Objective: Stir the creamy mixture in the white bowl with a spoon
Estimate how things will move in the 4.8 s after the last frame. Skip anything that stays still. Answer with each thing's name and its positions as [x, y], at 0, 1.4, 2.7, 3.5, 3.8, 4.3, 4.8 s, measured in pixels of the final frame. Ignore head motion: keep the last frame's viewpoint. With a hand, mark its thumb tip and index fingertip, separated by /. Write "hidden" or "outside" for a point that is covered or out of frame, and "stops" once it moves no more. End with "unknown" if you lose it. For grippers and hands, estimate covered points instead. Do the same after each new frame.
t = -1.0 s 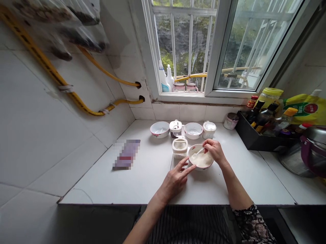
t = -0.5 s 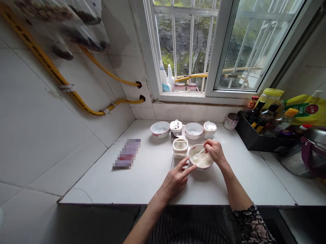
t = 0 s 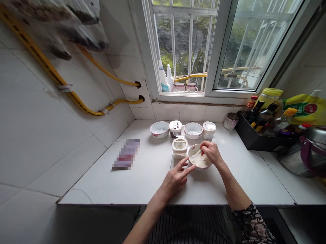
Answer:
small white plastic spoon: [198, 152] [198, 144] [196, 142] [197, 150] [197, 153] [200, 147] [186, 147]
right hand: [203, 148]/[200, 150] [206, 141]/[203, 142] [203, 139]/[202, 139] [204, 146]/[201, 148] [202, 148]/[200, 150] [208, 143]/[206, 143] [193, 145]/[190, 148]

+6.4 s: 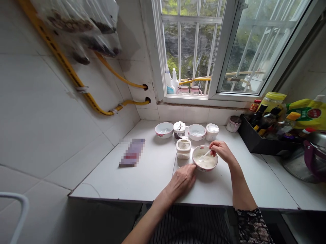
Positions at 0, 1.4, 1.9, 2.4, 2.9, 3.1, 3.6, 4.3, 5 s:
small white plastic spoon: [206, 154] [201, 149] [197, 153] [201, 150] [201, 150] [201, 151] [201, 151] [202, 150] [189, 145]
left hand: [192, 173]/[196, 171] [191, 169]/[194, 162] stops
right hand: [212, 149]/[209, 150] [208, 143]/[205, 145] [202, 147]/[200, 149] [209, 145]/[206, 145] [209, 145]/[206, 146] [207, 146]/[204, 147] [208, 146]/[205, 146] [209, 145]/[206, 146] [195, 145]/[191, 148]

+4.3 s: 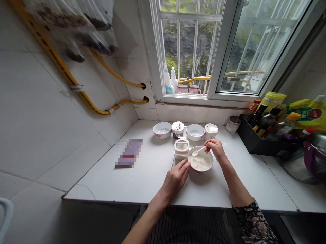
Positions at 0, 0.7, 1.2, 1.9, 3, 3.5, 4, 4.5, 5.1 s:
small white plastic spoon: [200, 150] [187, 146] [199, 147] [198, 152] [200, 149] [201, 149] [195, 141] [192, 143] [198, 151]
right hand: [208, 145]/[205, 146] [193, 146]/[189, 149] [207, 142]/[205, 143] [204, 148]/[201, 149] [208, 145]/[206, 145] [209, 145]/[206, 145] [202, 139]/[201, 140] [201, 141]/[198, 142] [203, 147]/[201, 149]

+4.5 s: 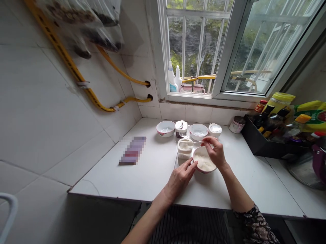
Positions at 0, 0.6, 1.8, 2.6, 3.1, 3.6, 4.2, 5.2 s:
small white plastic spoon: [196, 142] [202, 152] [192, 143] [201, 153] [204, 151] [202, 143] [198, 142] [206, 151]
right hand: [205, 141]/[202, 142] [207, 148]/[204, 149] [198, 143]/[196, 145] [208, 148]/[205, 150] [213, 145]/[210, 146] [210, 141]/[209, 141] [206, 140]/[204, 140] [213, 145]/[211, 146]

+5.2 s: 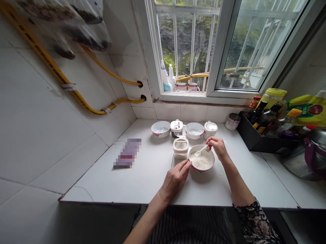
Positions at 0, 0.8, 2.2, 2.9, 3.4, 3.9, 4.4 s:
small white plastic spoon: [202, 150] [186, 145] [201, 149] [189, 142] [201, 147] [199, 151] [201, 149]
right hand: [209, 143]/[207, 144] [193, 144]/[190, 146] [208, 143]/[206, 144] [194, 142]/[192, 143] [208, 142]/[206, 143] [206, 146]/[203, 146] [208, 144]/[206, 145]

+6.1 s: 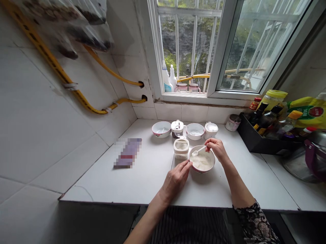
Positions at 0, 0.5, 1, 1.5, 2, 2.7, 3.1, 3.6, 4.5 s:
small white plastic spoon: [201, 150] [199, 144] [187, 145] [201, 149] [201, 149] [195, 141] [188, 144] [201, 151] [201, 150]
right hand: [208, 145]/[205, 146] [206, 141]/[205, 142] [194, 145]/[191, 147] [207, 145]/[204, 146] [209, 144]/[206, 145] [202, 139]/[201, 139] [195, 144]/[192, 146] [207, 146]/[204, 148] [208, 145]/[206, 145]

